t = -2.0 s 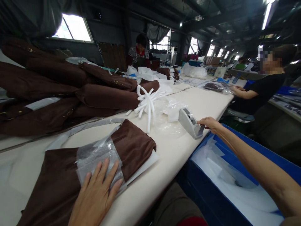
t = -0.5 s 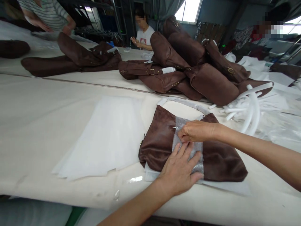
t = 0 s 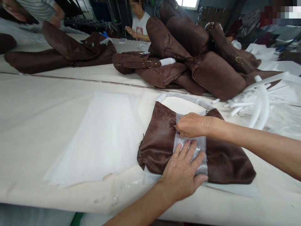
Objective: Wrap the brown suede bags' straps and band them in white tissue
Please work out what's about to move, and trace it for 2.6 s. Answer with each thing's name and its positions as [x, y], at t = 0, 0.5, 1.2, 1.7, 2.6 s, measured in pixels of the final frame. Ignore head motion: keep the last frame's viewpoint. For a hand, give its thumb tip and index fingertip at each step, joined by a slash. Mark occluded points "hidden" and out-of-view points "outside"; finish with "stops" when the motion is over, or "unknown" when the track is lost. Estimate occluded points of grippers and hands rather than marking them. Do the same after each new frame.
brown suede bag with tissue band: [193, 144] [193, 144] [193, 144] [195, 149] [196, 155]
left hand: [207, 180]/[203, 154] [203, 179]/[201, 166] [180, 163]/[183, 144] [145, 152]/[140, 139] [135, 152]/[133, 146]
right hand: [181, 133]/[183, 132] [183, 160]/[175, 139] [209, 150]/[201, 132] [217, 120]/[217, 123] [223, 126]/[215, 128]

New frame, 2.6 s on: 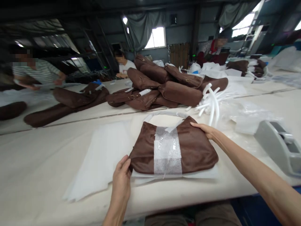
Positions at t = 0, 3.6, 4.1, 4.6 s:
brown suede bag with tissue band: [172, 149] hidden [267, 102] [267, 102]
brown suede bag with hang tag: hidden [190, 66] [204, 39] [196, 92]
right hand: [188, 124]/[186, 128] [195, 45]/[197, 47] outside [187, 58]/[186, 61]

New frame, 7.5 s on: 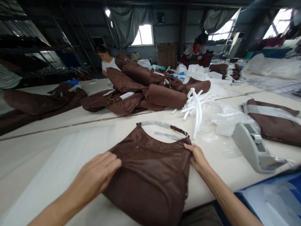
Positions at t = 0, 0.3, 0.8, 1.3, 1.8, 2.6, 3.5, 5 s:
brown suede bag with hang tag: [150, 176] [117, 156] [114, 152] [111, 155] [112, 152] [122, 137] [113, 153] [115, 155]
left hand: [117, 164]/[117, 170] [118, 130]/[119, 129] [149, 159]/[151, 161] [159, 166]/[157, 167] [161, 157]/[159, 162] [162, 158]/[160, 164] [158, 159]/[160, 160] [163, 163]/[153, 157]
right hand: [181, 145]/[185, 146] [161, 180]/[163, 185] [162, 190]/[166, 183] [149, 191]/[151, 197] [165, 143]/[166, 148] [228, 131]/[222, 131] [163, 148]/[165, 150] [163, 157]/[162, 150]

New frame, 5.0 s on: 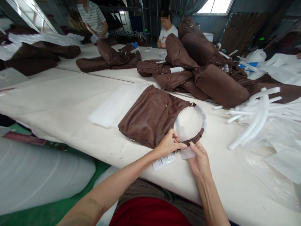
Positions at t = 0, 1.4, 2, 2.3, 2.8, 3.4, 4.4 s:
small white tissue piece: [187, 149] [189, 148] [187, 150] [187, 148] [186, 142] [183, 141] [185, 146]
left hand: [188, 148]/[179, 137] [189, 149]/[188, 144] [185, 146]/[185, 146] [186, 151]/[187, 150] [185, 149]/[183, 152] [183, 150]/[185, 148] [181, 138]/[183, 143]
right hand: [191, 143]/[191, 136] [192, 152]/[194, 153] [191, 152]/[195, 154] [193, 158]/[195, 150] [189, 145]/[190, 146] [187, 144]/[190, 136] [192, 143]/[181, 145]

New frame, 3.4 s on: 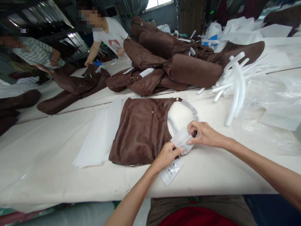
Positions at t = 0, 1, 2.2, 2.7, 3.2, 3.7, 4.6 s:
brown suede bag with hang tag: [141, 131] [141, 130] [157, 117] [157, 117] [147, 133] stops
small white tissue piece: [182, 141] [186, 146] [197, 139] [196, 140] [198, 141] [195, 141] [189, 139]
strip of clear tape: hidden hidden hidden outside outside [199, 145] [190, 141]
left hand: [186, 150]/[187, 147] [179, 141]/[183, 144] [199, 141]/[194, 140] [197, 141]/[192, 140] [197, 143]/[195, 142] [196, 143]/[194, 143] [190, 138]/[190, 141]
right hand: [187, 142]/[187, 133] [191, 139]/[181, 147] outside outside outside [201, 144]/[203, 151] [194, 142]/[193, 146]

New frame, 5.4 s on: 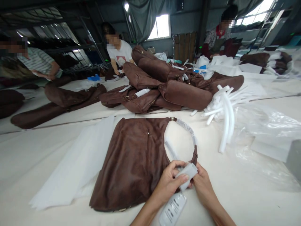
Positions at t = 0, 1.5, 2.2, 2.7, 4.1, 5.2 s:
brown suede bag with hang tag: [132, 162] [143, 163] [155, 182] [143, 207] [148, 195] [142, 210]
small white tissue piece: [187, 175] [212, 221] stops
small white tissue piece: hidden hidden [269, 142] outside [197, 160] [199, 164]
left hand: [189, 177]/[187, 168] [181, 139]/[177, 135] [196, 153]/[188, 154] [192, 154]/[187, 156] [192, 159]/[190, 158] [195, 165]/[193, 161]
right hand: [186, 168]/[187, 169] [206, 132]/[201, 130] [286, 161]/[268, 144] [294, 159]/[296, 157] [201, 149]/[201, 149] [206, 160]/[202, 155]

